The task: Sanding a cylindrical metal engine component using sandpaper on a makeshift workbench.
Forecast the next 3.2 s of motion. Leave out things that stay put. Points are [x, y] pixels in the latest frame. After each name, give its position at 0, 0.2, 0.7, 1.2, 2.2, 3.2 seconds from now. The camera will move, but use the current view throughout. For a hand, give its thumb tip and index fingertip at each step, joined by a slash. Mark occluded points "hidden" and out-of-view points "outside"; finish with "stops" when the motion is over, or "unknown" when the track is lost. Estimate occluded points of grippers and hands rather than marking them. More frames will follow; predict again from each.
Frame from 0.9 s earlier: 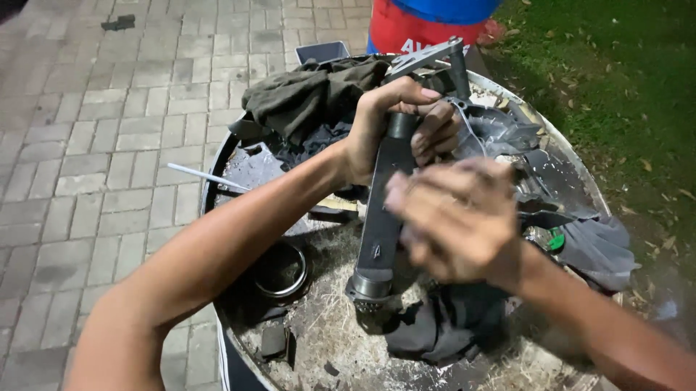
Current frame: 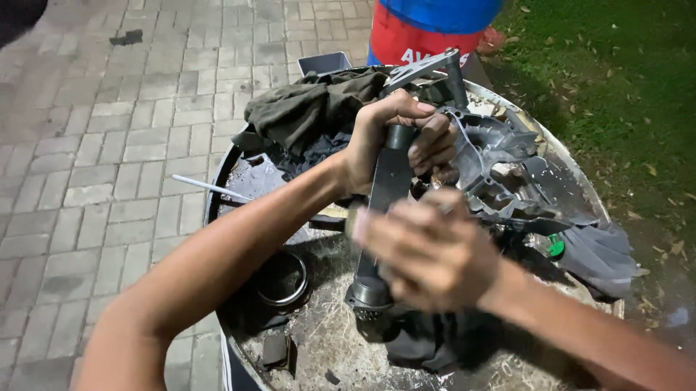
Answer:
small piece of sandpaper: [358, 223] [372, 209] [398, 175] [400, 172] [383, 180] [378, 183]
right hand: [384, 277]/[356, 229] [381, 279]/[364, 220] [390, 250]/[394, 182] [395, 228]/[397, 182] [371, 266]/[379, 192] [366, 271]/[384, 184]

